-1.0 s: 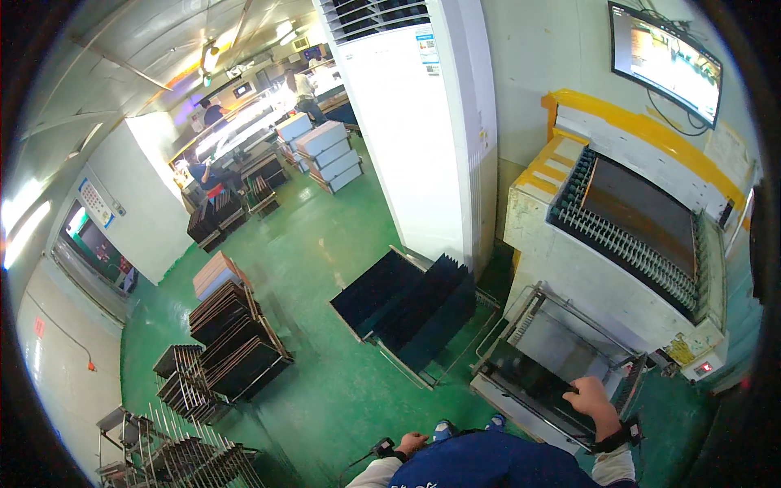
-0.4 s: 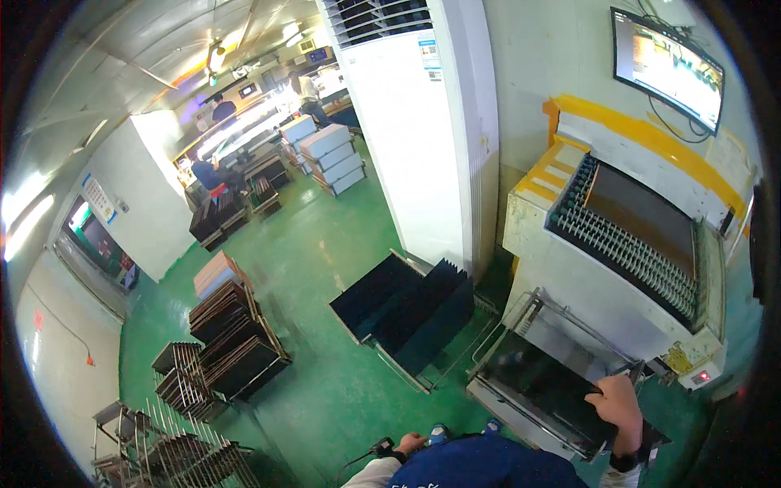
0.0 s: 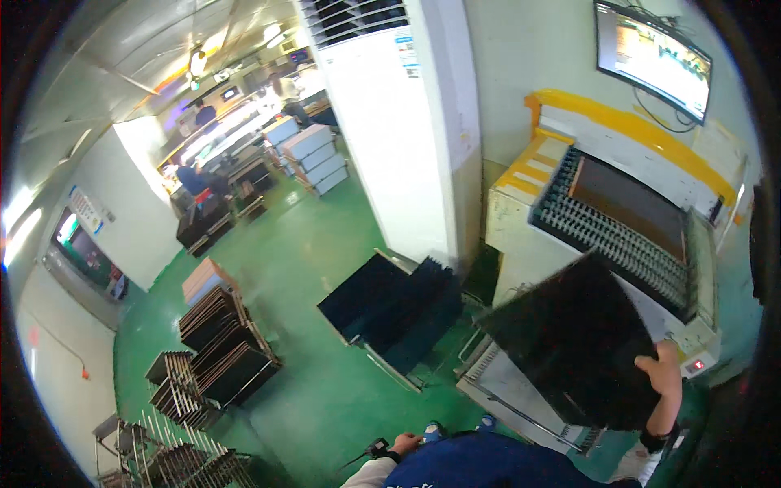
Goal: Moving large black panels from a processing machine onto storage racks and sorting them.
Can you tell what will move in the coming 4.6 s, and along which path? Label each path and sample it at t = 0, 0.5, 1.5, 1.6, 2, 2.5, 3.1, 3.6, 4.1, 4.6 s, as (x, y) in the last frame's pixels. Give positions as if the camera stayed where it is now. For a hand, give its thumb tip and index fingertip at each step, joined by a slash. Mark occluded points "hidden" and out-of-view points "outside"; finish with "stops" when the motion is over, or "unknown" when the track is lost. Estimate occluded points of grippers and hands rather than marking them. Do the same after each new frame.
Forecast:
large black panel: (576, 342) (618, 274) (605, 281) (609, 279) (613, 271) (615, 265) (617, 259) (618, 255) (618, 249) (619, 244)
left hand: (424, 439)/(418, 442) (422, 436)/(416, 439) (408, 435)/(402, 436) (409, 435)/(403, 436) (409, 434)/(403, 436) (409, 435)/(403, 437) (406, 436)/(401, 439) (405, 438)/(399, 441) (403, 438)/(398, 441) (399, 450)/(393, 452)
right hand: (640, 365)/(649, 351) (664, 343)/(667, 329) (613, 337)/(608, 338) (614, 334)/(610, 335) (620, 321)/(616, 323) (623, 314)/(620, 315) (624, 305)/(620, 308) (625, 299)/(621, 302) (626, 292)/(622, 295) (595, 363)/(588, 365)

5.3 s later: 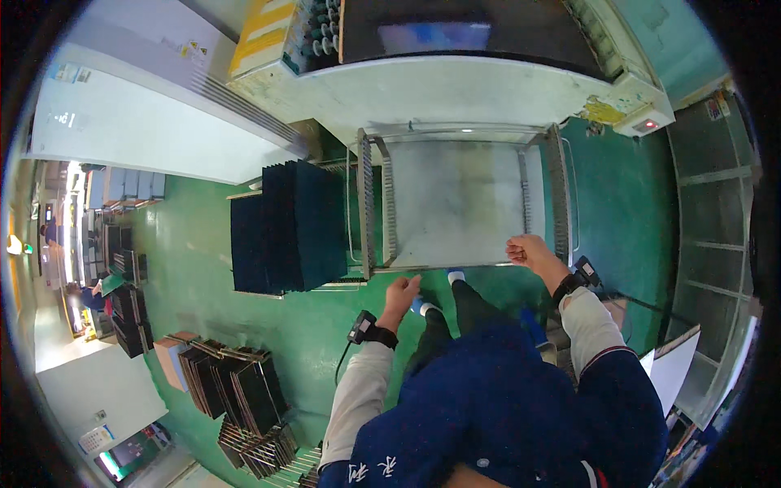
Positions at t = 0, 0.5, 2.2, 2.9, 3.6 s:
empty slotted metal rack with gray base: (459, 203) (459, 203) (439, 206) (448, 215) (420, 256)
left hand: (416, 280)/(414, 288) (421, 278)/(429, 286) (413, 266)/(418, 273) (372, 231)/(374, 239) (377, 284)/(383, 283)
right hand: (513, 240)/(511, 245) (452, 158)/(452, 164) (432, 127)/(434, 128) (467, 183)/(473, 183) (425, 221)/(434, 215)

